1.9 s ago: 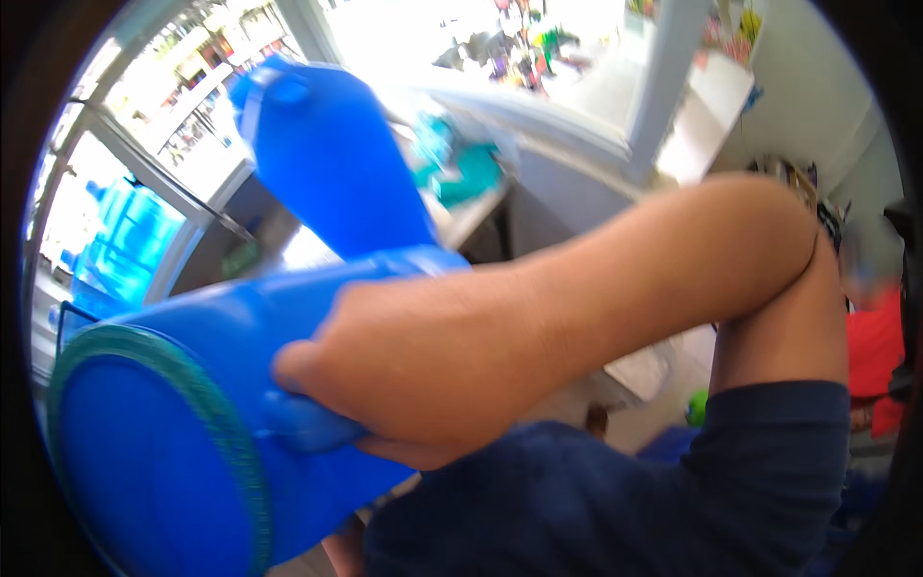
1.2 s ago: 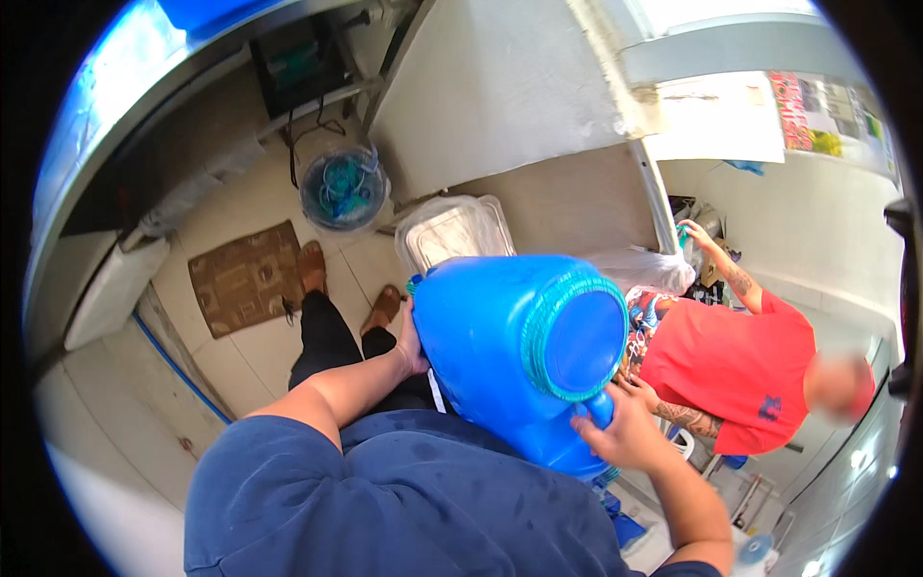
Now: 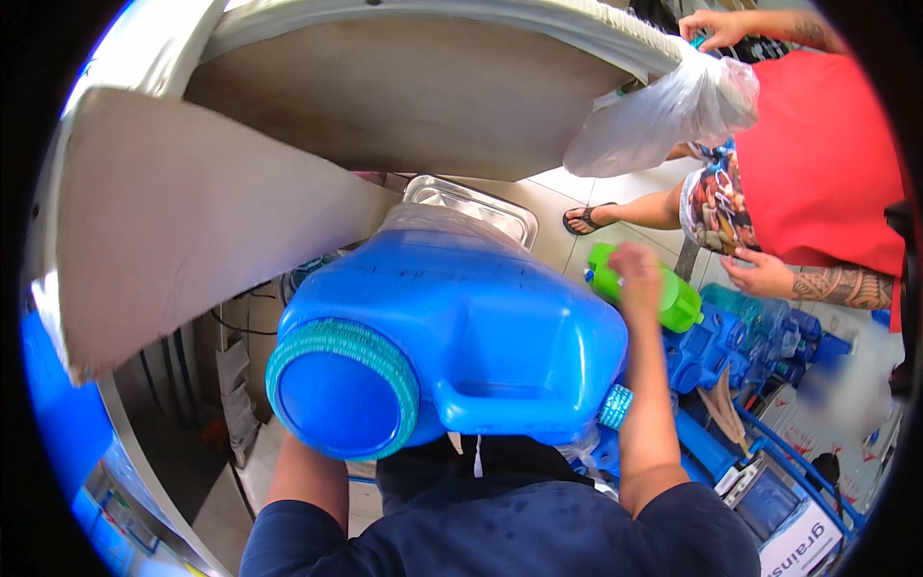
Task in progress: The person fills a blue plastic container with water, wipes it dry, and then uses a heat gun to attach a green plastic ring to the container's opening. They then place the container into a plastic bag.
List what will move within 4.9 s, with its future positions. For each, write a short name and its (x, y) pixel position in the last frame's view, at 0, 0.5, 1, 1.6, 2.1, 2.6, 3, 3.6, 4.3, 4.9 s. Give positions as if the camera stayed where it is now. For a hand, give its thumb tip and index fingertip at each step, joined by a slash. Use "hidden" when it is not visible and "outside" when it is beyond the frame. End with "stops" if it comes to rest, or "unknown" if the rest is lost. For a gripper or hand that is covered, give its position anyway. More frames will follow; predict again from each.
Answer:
clear plastic bag: (447, 224) (452, 235) (454, 241) (465, 249) (456, 492) (430, 456) outside (440, 338) (432, 343) (422, 318)
left hand: (342, 316)/(371, 312) (343, 279)/(365, 282) (343, 243)/(360, 250) (322, 257)/(338, 261) (148, 323)/(161, 292) (447, 495)/(473, 490) (501, 456)/(505, 457) (541, 394)/(493, 298) (523, 410)/(529, 375) (560, 317)/(546, 293)
right hand: (603, 270)/(606, 263) (526, 341)/(536, 323) (537, 309)/(547, 285) (563, 327)/(575, 293) (697, 380)/(697, 338) (673, 279)/(677, 251) (727, 413)/(713, 368) (491, 269)/(503, 253) (496, 179)/(482, 163) (530, 162)/(530, 95)

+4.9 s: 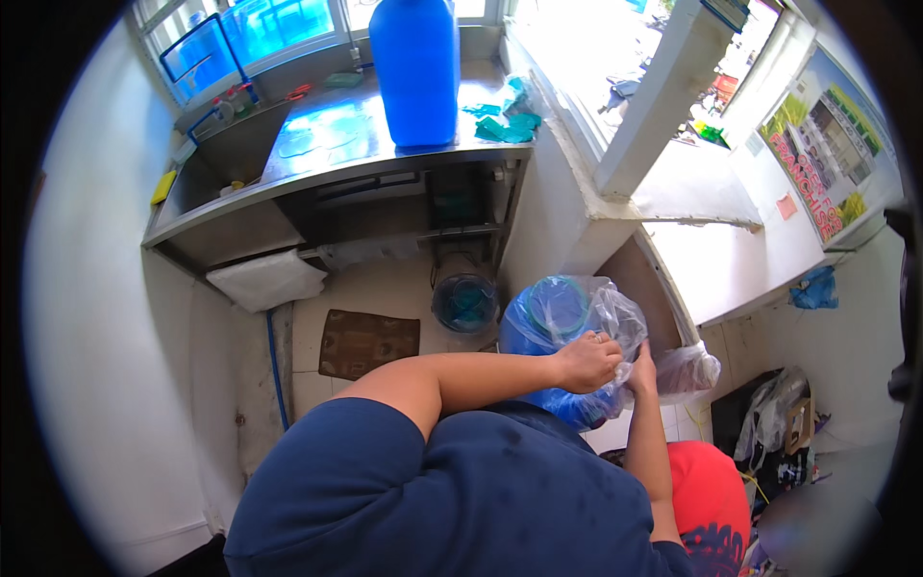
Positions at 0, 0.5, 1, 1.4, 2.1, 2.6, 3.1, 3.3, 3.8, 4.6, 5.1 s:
clear plastic bag: (577, 335) (593, 343) (577, 350) (578, 355) (568, 354) (580, 354) (579, 351) (579, 348) (576, 348) (577, 354) (571, 355)
left hand: (609, 373)/(610, 367) (608, 322)/(609, 335) (624, 331)/(625, 336) (628, 308)/(611, 298) (614, 327)/(606, 336) (607, 355)/(619, 336) (585, 348)/(584, 340) (598, 363)/(603, 341) (607, 395)/(602, 389) (586, 357)/(572, 348) (601, 351)/(600, 343)
right hand: (630, 351)/(650, 336) (667, 344)/(664, 346) (646, 320)/(640, 325) (616, 344)/(617, 343) (609, 355)/(608, 344) (614, 341)/(608, 345) (614, 342)/(606, 339) (615, 333)/(606, 330) (608, 350)/(604, 345) (613, 342)/(612, 342) (626, 334)/(625, 332)

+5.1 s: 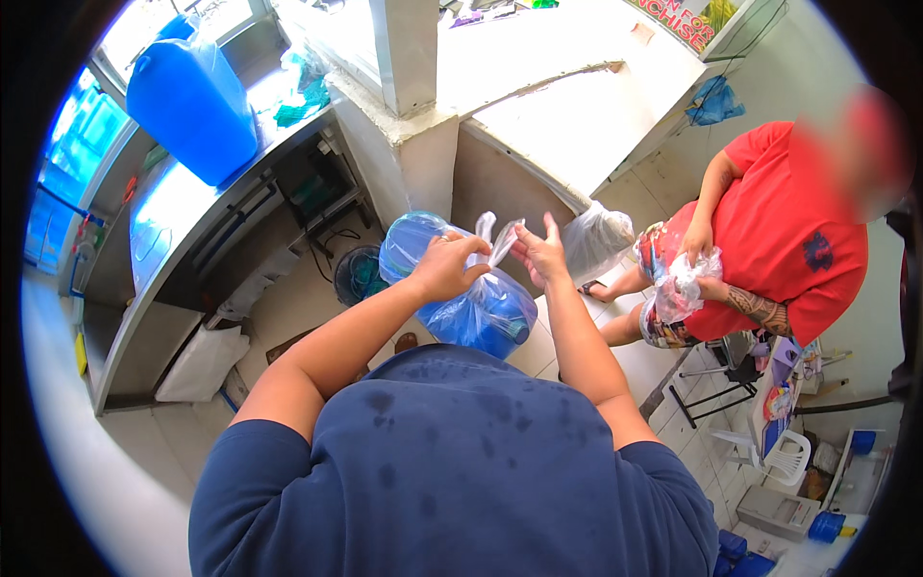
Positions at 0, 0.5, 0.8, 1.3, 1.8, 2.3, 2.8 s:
left hand: (486, 265)/(483, 257) (484, 284)/(487, 282) (482, 258)/(475, 260) (489, 263)/(486, 266) (479, 271)/(484, 213) (485, 276)/(483, 267) (464, 297)/(464, 287)
right hand: (514, 231)/(513, 230) (492, 248)/(494, 248) (496, 251)/(502, 252) (486, 272)/(495, 247) (488, 262)/(490, 263) (490, 261)/(488, 270) (506, 265)/(503, 256)

